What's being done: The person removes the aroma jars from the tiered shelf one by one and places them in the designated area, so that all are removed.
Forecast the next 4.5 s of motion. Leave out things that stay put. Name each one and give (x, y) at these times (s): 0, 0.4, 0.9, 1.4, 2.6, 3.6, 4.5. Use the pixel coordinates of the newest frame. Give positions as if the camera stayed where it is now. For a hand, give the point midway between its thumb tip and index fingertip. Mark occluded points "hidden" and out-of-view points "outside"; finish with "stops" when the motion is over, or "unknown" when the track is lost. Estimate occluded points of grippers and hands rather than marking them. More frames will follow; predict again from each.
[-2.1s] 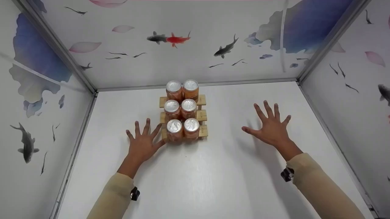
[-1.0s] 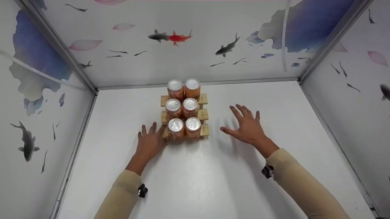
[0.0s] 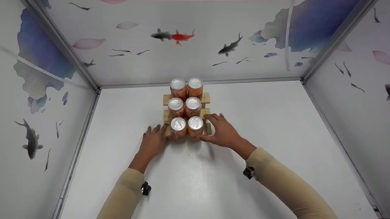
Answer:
orange jar with silver lid: (196, 127) (196, 127) (195, 127) (197, 127) (223, 121) (229, 115) (228, 114)
right hand: (205, 127) (201, 126) (198, 125) (198, 126) (224, 121) (233, 113) (233, 111)

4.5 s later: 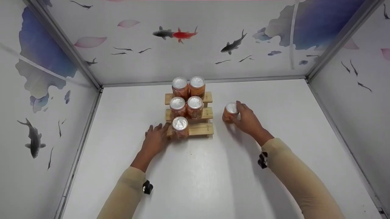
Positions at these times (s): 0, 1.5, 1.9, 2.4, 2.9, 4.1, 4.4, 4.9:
right hand: (236, 110) (212, 120) (203, 125) (194, 126) (186, 126) stops

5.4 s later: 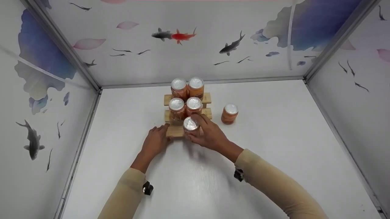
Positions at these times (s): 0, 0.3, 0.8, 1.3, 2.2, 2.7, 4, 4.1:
orange jar with silver lid: (191, 128) (200, 127) (212, 124) (221, 122) (230, 122) (237, 123) (246, 113) (246, 113)
right hand: (193, 127) (201, 126) (213, 123) (223, 120) (231, 122) (238, 122) (249, 112) (249, 111)

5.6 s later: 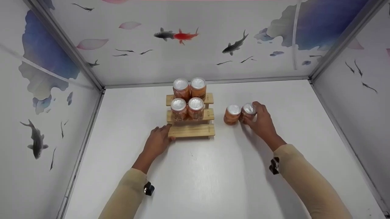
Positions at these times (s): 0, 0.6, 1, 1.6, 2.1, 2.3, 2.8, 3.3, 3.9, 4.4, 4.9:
right hand: (251, 111) (248, 106) (241, 104) (224, 105) (211, 107) (207, 107) (202, 109) (199, 109) stops

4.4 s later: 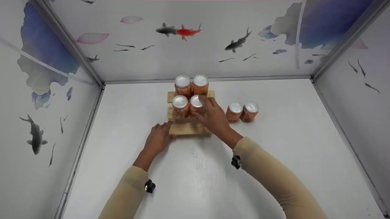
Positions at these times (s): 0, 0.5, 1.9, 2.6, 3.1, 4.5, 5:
orange jar with silver lid: (197, 106) (198, 106) (215, 103) (228, 100) (240, 98) (260, 96) (269, 97)
right hand: (198, 105) (199, 106) (217, 101) (230, 98) (241, 97) (261, 94) (270, 95)

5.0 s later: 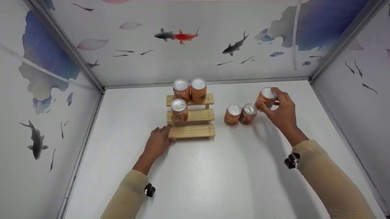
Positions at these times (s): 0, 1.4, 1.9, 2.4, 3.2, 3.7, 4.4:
orange jar with silver lid: (266, 99) (265, 114) stops
right hand: (268, 97) (267, 111) (265, 112) (265, 112) (267, 109) (261, 106) (241, 105)

